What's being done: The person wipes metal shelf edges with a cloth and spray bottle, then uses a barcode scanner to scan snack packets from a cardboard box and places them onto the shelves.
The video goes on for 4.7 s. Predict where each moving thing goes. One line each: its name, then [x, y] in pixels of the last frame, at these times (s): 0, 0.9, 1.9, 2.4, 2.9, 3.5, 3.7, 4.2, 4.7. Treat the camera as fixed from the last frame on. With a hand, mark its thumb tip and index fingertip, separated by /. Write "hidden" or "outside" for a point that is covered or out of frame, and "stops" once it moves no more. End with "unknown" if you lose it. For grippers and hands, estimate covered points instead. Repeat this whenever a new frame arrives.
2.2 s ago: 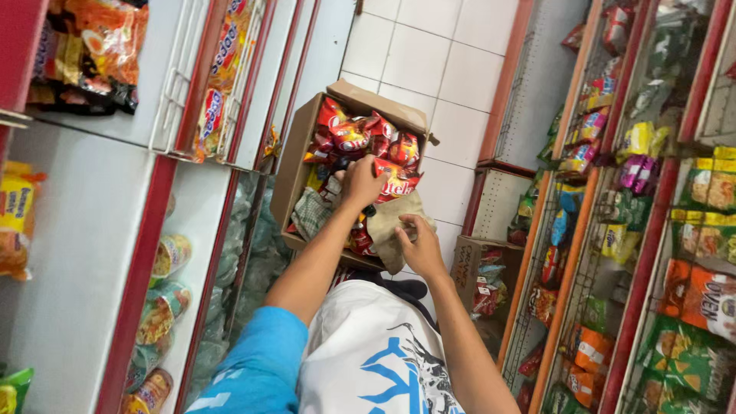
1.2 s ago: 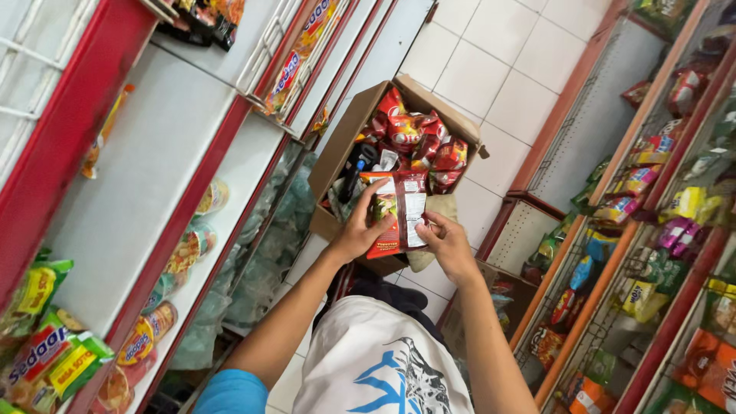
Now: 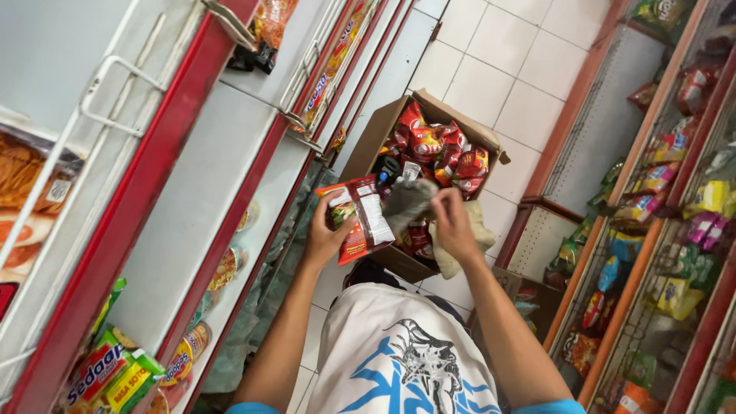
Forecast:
red Qtela snack packet: [358, 217] [401, 197] [399, 215] [344, 184] [346, 202] [364, 204] [390, 196] [424, 176] [419, 180]
grey-green checked cloth: [408, 202] [452, 187] [480, 210] [459, 163] [458, 151] stops
black barcode scanner: [388, 173] [388, 173] [388, 173] [388, 173] [397, 171] [452, 172] [491, 191] [443, 212] [442, 213]
left hand: [356, 217]/[343, 193] [389, 196]/[407, 185] [410, 248]/[409, 245] [342, 200]/[324, 173] [344, 209]/[330, 182] [359, 197]/[347, 175] [385, 190]/[378, 165] [416, 199]/[409, 160] [414, 203]/[411, 166]
right hand: [431, 200]/[435, 201] [423, 219]/[450, 180] [451, 224]/[439, 201] [422, 208]/[418, 193] [372, 205]/[377, 189] [441, 219]/[436, 196] [450, 229]/[446, 195] [409, 244]/[411, 233] [407, 246]/[410, 240]

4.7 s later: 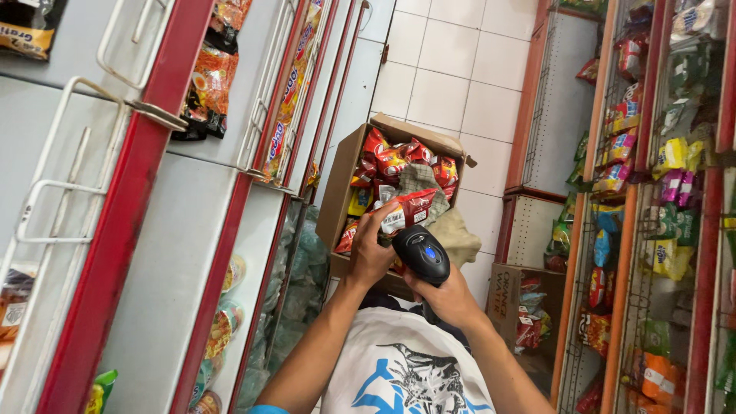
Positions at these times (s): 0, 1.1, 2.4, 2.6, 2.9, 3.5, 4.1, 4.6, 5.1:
red Qtela snack packet: [405, 214] [437, 239] outside outside hidden hidden hidden hidden hidden
left hand: [405, 235]/[394, 202] [426, 267]/[438, 257] outside outside outside unknown
right hand: [406, 280]/[408, 273] [486, 231]/[457, 232] outside outside outside unknown

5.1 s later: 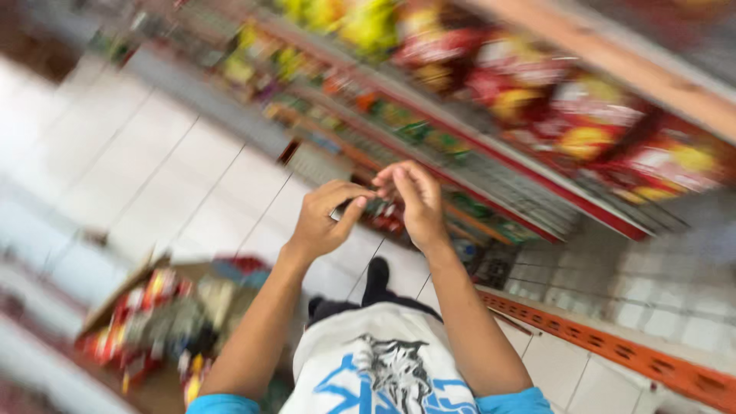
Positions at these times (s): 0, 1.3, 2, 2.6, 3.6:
black barcode scanner: hidden [144, 332] [153, 285] [144, 275] [162, 278]
red Qtela snack packet: hidden [176, 347] [102, 367] [101, 330] [109, 326]
left hand: [364, 199]/[371, 194] [185, 341]/[165, 340] [77, 357]/[75, 366] [90, 336]/[93, 331] [111, 328]/[92, 320]
right hand: [398, 171]/[384, 178] [171, 327]/[161, 314] [182, 314]/[184, 311] [151, 308]/[152, 296] [156, 304]/[159, 293]

